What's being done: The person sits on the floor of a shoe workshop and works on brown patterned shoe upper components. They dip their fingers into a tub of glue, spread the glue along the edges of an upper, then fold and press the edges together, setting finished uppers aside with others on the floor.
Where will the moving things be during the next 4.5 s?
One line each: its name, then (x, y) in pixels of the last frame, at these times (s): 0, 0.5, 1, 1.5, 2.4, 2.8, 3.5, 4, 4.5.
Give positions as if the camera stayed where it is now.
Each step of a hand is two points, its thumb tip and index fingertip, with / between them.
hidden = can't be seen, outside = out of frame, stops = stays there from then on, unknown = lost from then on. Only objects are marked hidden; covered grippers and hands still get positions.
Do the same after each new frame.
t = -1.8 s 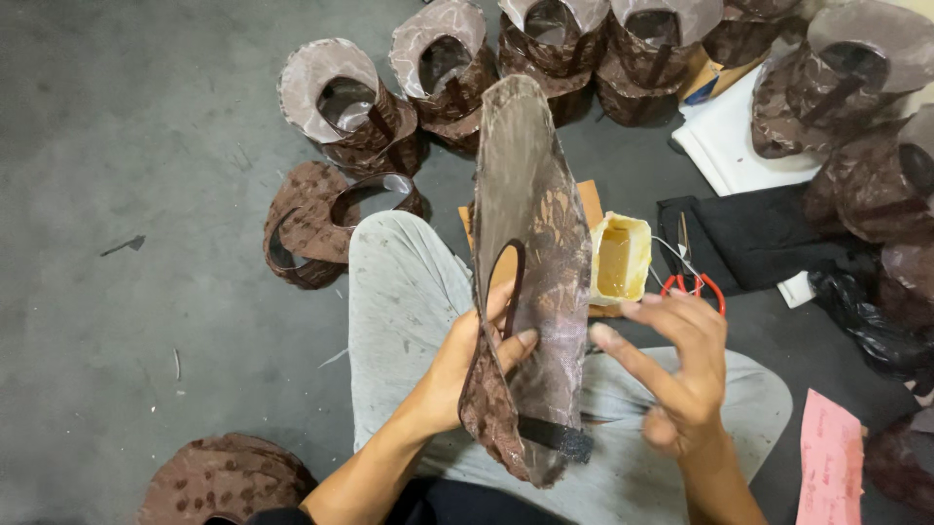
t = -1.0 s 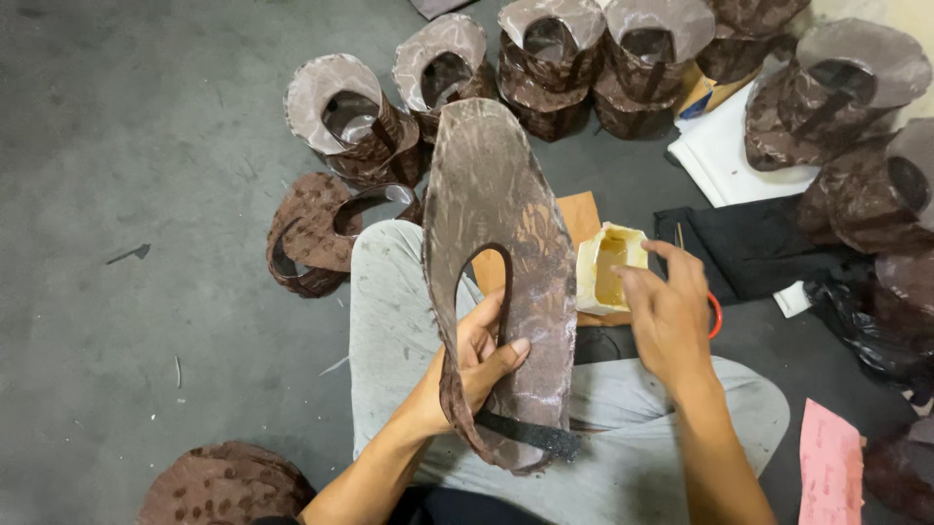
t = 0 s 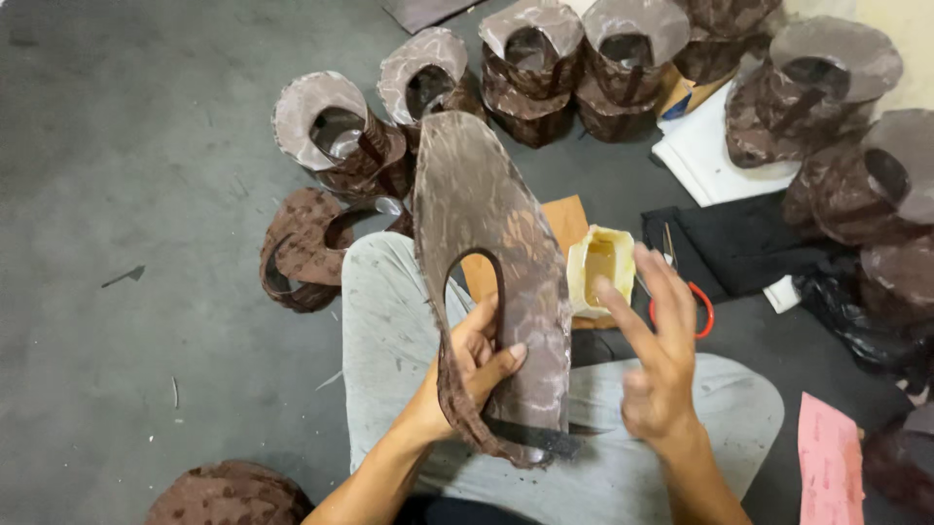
brown patterned shoe upper: (493, 284) (510, 309) (634, 308) (642, 321) (653, 334) (816, 320) outside outside outside
left hand: (523, 351)/(527, 292) (532, 406)/(577, 351) (519, 330)/(546, 346) (528, 329)/(566, 341) (534, 346)/(554, 356) (478, 301)/(491, 283) (400, 233)/(400, 221) (398, 249)/(399, 233) (325, 277)/(315, 257)
right hand: (626, 382)/(585, 293) (677, 311)/(714, 234) (689, 304)/(825, 253) (713, 317)/(846, 259) (745, 330)/(897, 280) (895, 344)/outside unknown

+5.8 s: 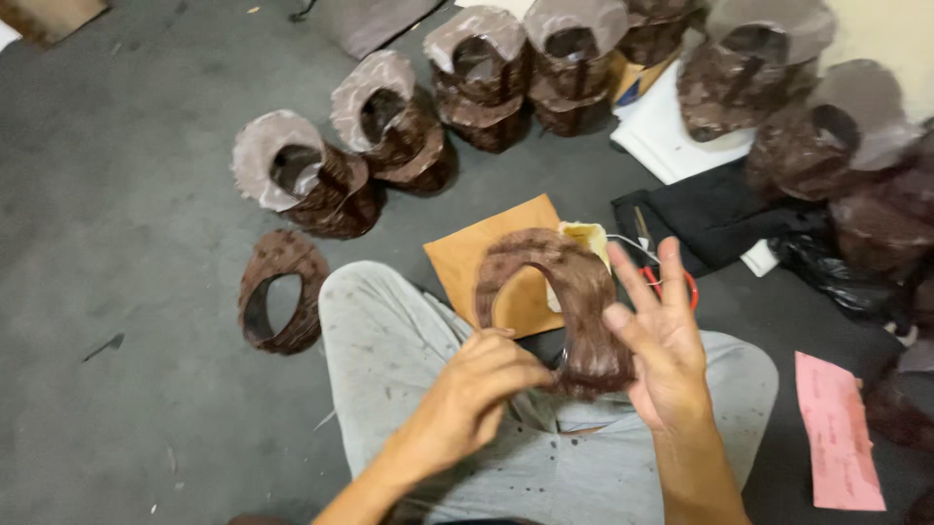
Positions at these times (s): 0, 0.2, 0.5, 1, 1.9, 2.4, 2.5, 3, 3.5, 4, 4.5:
brown patterned shoe upper: (558, 309) (624, 288) (510, 305) (501, 383) (514, 340) (518, 362) (517, 374) (516, 371) (505, 344) (482, 326) (516, 384)
left hand: (509, 389)/(534, 370) (535, 378)/(554, 342) (543, 387)/(557, 352) (513, 358)/(514, 336) (502, 349)/(518, 353) (490, 350)/(507, 341) (489, 348)/(509, 333) (476, 344)/(495, 328) (483, 343)/(486, 314) (483, 341)/(486, 315) (496, 338)/(504, 315)
right hand: (625, 315)/(682, 240) (625, 346)/(770, 254) (580, 409)/(677, 323) (593, 293)/(616, 248) (640, 377)/(553, 321) (602, 415)/(544, 342) (592, 415)/(543, 342) (559, 418)/(540, 350) (586, 373)/(560, 336) (566, 276)/(595, 282) (610, 370)/(544, 331)

